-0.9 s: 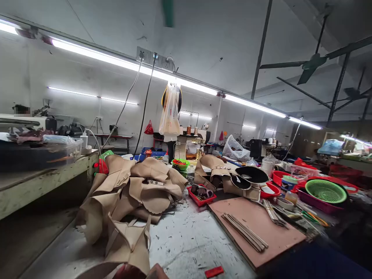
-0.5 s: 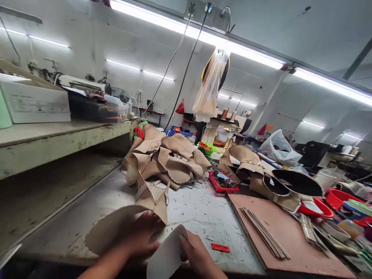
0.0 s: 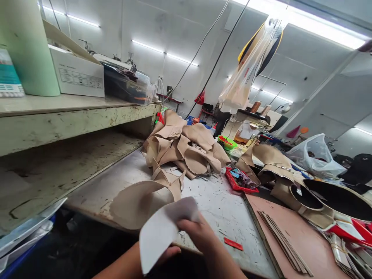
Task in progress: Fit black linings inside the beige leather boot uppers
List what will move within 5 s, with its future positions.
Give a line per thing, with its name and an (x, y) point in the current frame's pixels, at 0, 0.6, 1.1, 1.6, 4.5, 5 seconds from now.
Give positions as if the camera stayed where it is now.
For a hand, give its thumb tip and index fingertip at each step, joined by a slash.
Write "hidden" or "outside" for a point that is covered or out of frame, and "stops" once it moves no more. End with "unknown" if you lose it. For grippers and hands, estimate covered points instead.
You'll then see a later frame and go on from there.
beige leather boot upper: (148, 198) (167, 194) (165, 192) (164, 192) (199, 191) (185, 187)
white reinforcement sheet: (163, 229) (174, 208) (172, 208) (172, 208) hidden (180, 186)
left hand: (175, 245)/(177, 224) (165, 238)/(166, 210) (163, 235)/(164, 210) (165, 231)/(164, 209) unknown
right hand: (178, 223)/(173, 216) (182, 207)/(177, 200) (183, 211)/(176, 199) (181, 212)/(174, 200) (187, 211)/(184, 196) (182, 214)/(175, 204)

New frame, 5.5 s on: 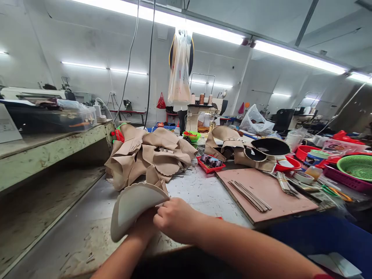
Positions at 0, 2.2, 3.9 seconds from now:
beige leather boot upper: (141, 200) (145, 224) (142, 239)
right hand: (164, 223)/(163, 227) (195, 241)/(192, 241) (187, 259)/(175, 261)

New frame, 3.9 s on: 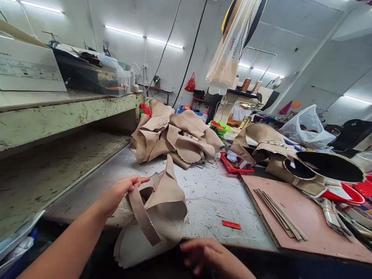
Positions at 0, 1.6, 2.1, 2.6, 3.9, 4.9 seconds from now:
beige leather boot upper: (156, 213) (177, 241) (177, 244) (180, 244) (178, 242) (181, 236)
left hand: (134, 188)/(134, 191) (121, 231)/(129, 218) (132, 217)/(132, 222) (141, 218)/(140, 219) (170, 243)/(171, 245) (176, 249)/(180, 248)

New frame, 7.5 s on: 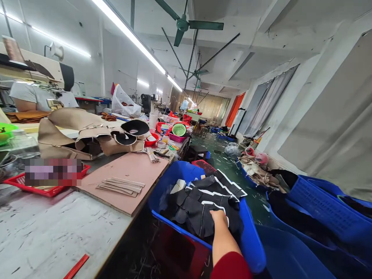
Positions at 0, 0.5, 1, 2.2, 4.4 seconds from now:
black boot lining: (189, 208) (186, 208) (183, 208) (155, 218) hidden

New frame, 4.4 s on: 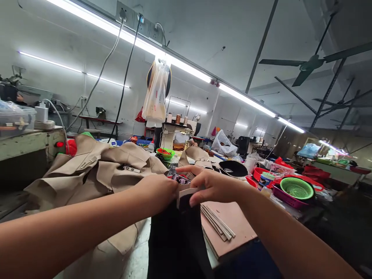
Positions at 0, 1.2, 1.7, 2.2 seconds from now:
beige leather boot upper: (113, 250) (113, 250) (110, 265) outside
black boot lining: (177, 236) (181, 202) (218, 236) (193, 275)
right hand: (187, 204)/(193, 203) (198, 167)/(198, 165) (207, 209)/(205, 203) (181, 254)/(177, 250)

